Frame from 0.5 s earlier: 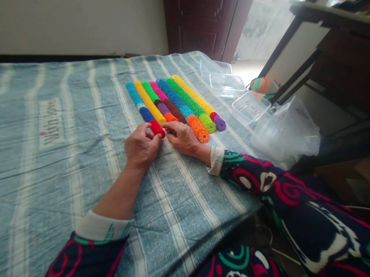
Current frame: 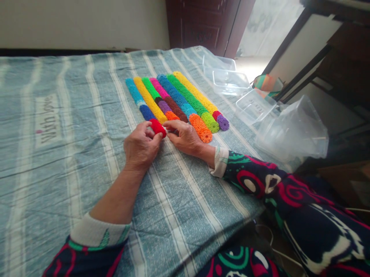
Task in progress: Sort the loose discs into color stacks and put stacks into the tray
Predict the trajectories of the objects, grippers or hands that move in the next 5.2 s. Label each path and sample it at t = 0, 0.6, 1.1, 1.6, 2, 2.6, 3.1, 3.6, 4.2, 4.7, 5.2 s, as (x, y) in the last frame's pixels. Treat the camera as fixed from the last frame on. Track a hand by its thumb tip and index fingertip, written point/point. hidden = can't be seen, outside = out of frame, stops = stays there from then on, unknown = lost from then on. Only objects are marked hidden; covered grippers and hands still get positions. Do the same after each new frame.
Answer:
clear plastic tray: (299, 130) (299, 130) (299, 130) (299, 130) (299, 130) (275, 133) (259, 113) (115, 181) (80, 196) (78, 190) (71, 200)
thick stack of red discs: (160, 131) (157, 130) (154, 131) (152, 130) (152, 132) (154, 135) (153, 139) stops
left hand: (162, 133)/(154, 125) (160, 134)/(152, 126) (156, 134)/(149, 127) (153, 129)/(146, 125) (151, 129)/(146, 125) (152, 134)/(148, 128) (150, 132)/(146, 127) outside/(62, 145) (32, 192)/(36, 182) (33, 178)/(45, 172) (29, 178)/(38, 174)
right hand: (167, 133)/(161, 127) (167, 135)/(160, 129) (165, 136)/(158, 132) (168, 130)/(160, 130) (208, 117)/(199, 116) (285, 123)/(302, 98) (271, 124)/(264, 113) (90, 273)/(77, 268) (109, 215)/(107, 216) (146, 179)/(125, 170) (138, 187)/(123, 184)

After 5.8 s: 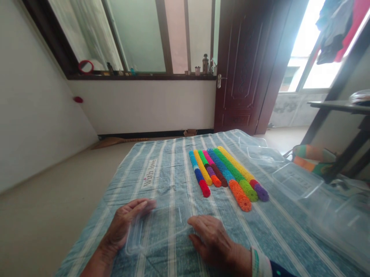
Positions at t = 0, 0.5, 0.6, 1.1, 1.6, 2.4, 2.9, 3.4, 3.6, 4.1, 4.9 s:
clear plastic tray: (159, 227) (159, 226) (159, 228) (158, 228) (158, 233) (157, 236) (156, 236) (155, 240) stops
left hand: (151, 201)/(150, 201) (151, 203)/(150, 202) (151, 203)/(151, 202) (151, 204)/(151, 204) (151, 206)/(152, 206) (152, 206)/(154, 208) (152, 207)/(153, 210) (152, 209)/(154, 216) (153, 210)/(153, 216) (152, 207)/(154, 211) (152, 208)/(152, 212)
right hand: (194, 234)/(187, 229) (193, 236)/(188, 232) (193, 236)/(188, 233) (194, 238)/(189, 236) (193, 243)/(190, 245) (194, 249)/(190, 252) (203, 242)/(189, 240) (207, 218)/(199, 217) (205, 221)/(198, 222) (205, 223)/(198, 225) (212, 194)/(205, 189)

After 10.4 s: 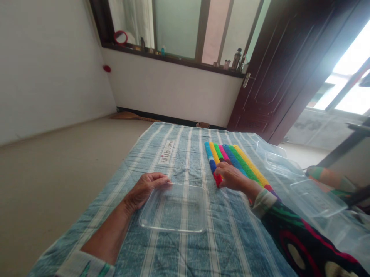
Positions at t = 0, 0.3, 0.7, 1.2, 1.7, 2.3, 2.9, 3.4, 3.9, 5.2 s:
clear plastic tray: (174, 208) (174, 208) (174, 208) (176, 208) (171, 207) (173, 216) (171, 218) (172, 216) (175, 217) (176, 217)
thick stack of red discs: (219, 182) (219, 182) (219, 183) (219, 181) (170, 219) (159, 231) (155, 231) stops
left hand: (171, 180)/(170, 184) (171, 180)/(170, 184) (171, 180)/(170, 183) (172, 180)/(170, 184) (168, 180)/(167, 185) (161, 199)/(160, 194) stops
right hand: (220, 185)/(216, 178) (221, 186)/(218, 181) (221, 184)/(220, 184) (221, 182)/(219, 183) (175, 213)/(175, 221) (164, 226)/(158, 239) (159, 227)/(152, 227) (161, 226)/(150, 225) (219, 172)/(212, 168) (220, 175)/(217, 174)

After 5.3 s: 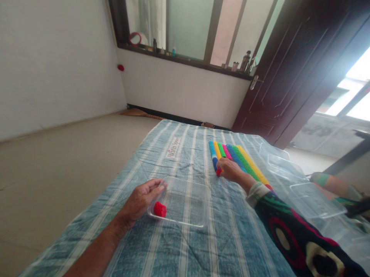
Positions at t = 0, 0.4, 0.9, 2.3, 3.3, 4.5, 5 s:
thin stack of red discs: (219, 172) (219, 174) (193, 194) (167, 214) stops
right hand: (222, 172)/(219, 171) (221, 173)/(219, 174) (193, 192)/(196, 196) (179, 195)/(173, 193) (220, 171)/(216, 166) (220, 168)/(217, 169) (221, 168)/(216, 168)

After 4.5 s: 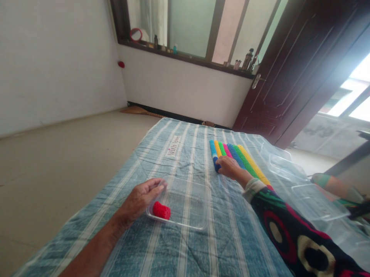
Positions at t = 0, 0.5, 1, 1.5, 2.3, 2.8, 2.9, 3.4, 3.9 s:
stack of dark blue discs: (217, 168) (217, 168) (217, 170) (180, 209) (170, 219) (171, 217) stops
right hand: (221, 168)/(218, 168) (222, 168)/(217, 168) (221, 169)/(217, 171) (184, 208)/(181, 215) (178, 214)/(172, 222) (180, 211)/(168, 215) (179, 211)/(166, 215) (208, 167)/(203, 165) (218, 168)/(217, 164)

